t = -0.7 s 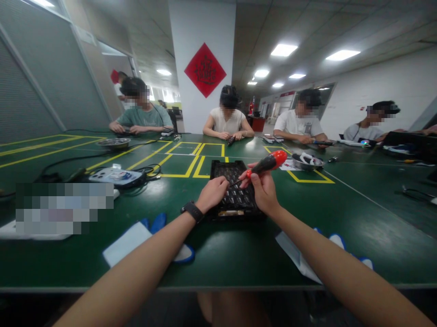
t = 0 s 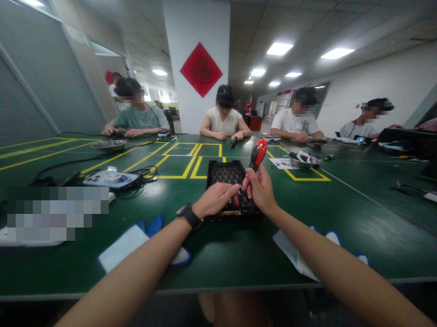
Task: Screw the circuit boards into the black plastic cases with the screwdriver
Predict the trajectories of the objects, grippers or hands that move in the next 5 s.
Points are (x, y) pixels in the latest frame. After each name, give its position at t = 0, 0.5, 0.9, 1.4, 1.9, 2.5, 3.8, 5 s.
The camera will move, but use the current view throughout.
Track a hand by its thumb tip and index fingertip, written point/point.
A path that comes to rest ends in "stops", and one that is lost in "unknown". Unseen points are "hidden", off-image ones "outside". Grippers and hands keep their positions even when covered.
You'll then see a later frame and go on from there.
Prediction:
red and black screwdriver: (254, 163) (255, 165) (263, 161) (270, 171) (266, 177) (265, 162) (244, 154) (242, 165)
left hand: (239, 186)/(240, 205) (241, 189)/(239, 209) (241, 188)/(241, 206) (240, 188)/(240, 206) (211, 183)/(212, 173) (209, 181)/(209, 181) (213, 167)/(213, 168) (238, 199)/(237, 204)
right hand: (250, 171)/(249, 173) (251, 170)/(249, 174) (261, 166)/(255, 169) (274, 166)/(265, 171) (266, 173)/(265, 175) (264, 159)/(262, 163) (241, 157)/(239, 160) (244, 172)/(234, 169)

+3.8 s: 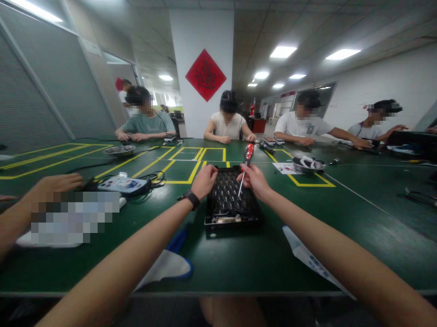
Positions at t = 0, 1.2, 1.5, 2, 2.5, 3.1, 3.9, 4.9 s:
red and black screwdriver: (247, 162) (245, 174) (246, 174) (245, 172) (246, 171) (247, 171) (244, 155) (204, 181)
left hand: (217, 173)/(218, 174) (242, 206)/(241, 210) (243, 209)/(239, 211) (242, 208)/(242, 209) (241, 208)/(241, 209) (243, 209)/(242, 208) (230, 184)/(232, 192) (205, 190)/(203, 196)
right hand: (244, 165)/(243, 167) (247, 181)/(238, 176) (246, 181)/(239, 174) (248, 180)/(239, 175) (248, 180)/(239, 177) (247, 181)/(238, 180) (262, 174)/(260, 169) (252, 177)/(251, 180)

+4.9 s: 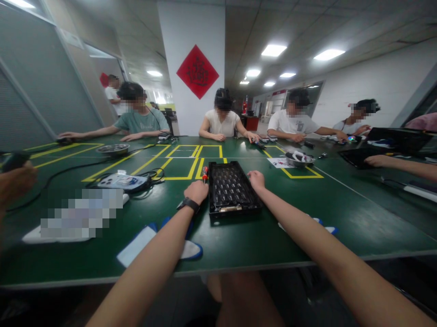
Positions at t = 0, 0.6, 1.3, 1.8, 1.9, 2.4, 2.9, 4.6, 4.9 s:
black plastic case: (232, 189) (232, 188) (317, 178) (336, 191) stops
small narrow circuit board: (230, 209) (230, 209) (347, 200) (375, 219) stops
right hand: (250, 171)/(248, 173) (247, 183)/(249, 182) (332, 171)/(335, 174) (357, 187)/(358, 191) (355, 187)/(356, 191) (351, 206)/(356, 209) unknown

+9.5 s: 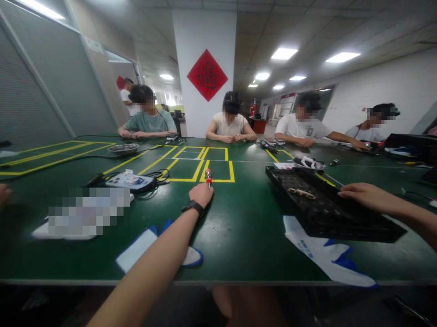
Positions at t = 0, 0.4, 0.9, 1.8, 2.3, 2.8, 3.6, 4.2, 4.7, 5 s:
red and black screwdriver: (208, 178) (204, 176) (214, 160) (224, 160) (263, 162) (262, 185) stops
black plastic case: (288, 199) (239, 191) (239, 194) stops
small narrow circuit board: (301, 193) (301, 193) (301, 193) (301, 193) (301, 193) (301, 193) (231, 177) (232, 213) stops
left hand: (212, 188)/(208, 191) (209, 185)/(206, 189) (217, 178)/(213, 180) (224, 179)/(222, 182) (223, 179)/(222, 177) (219, 185)/(217, 179) stops

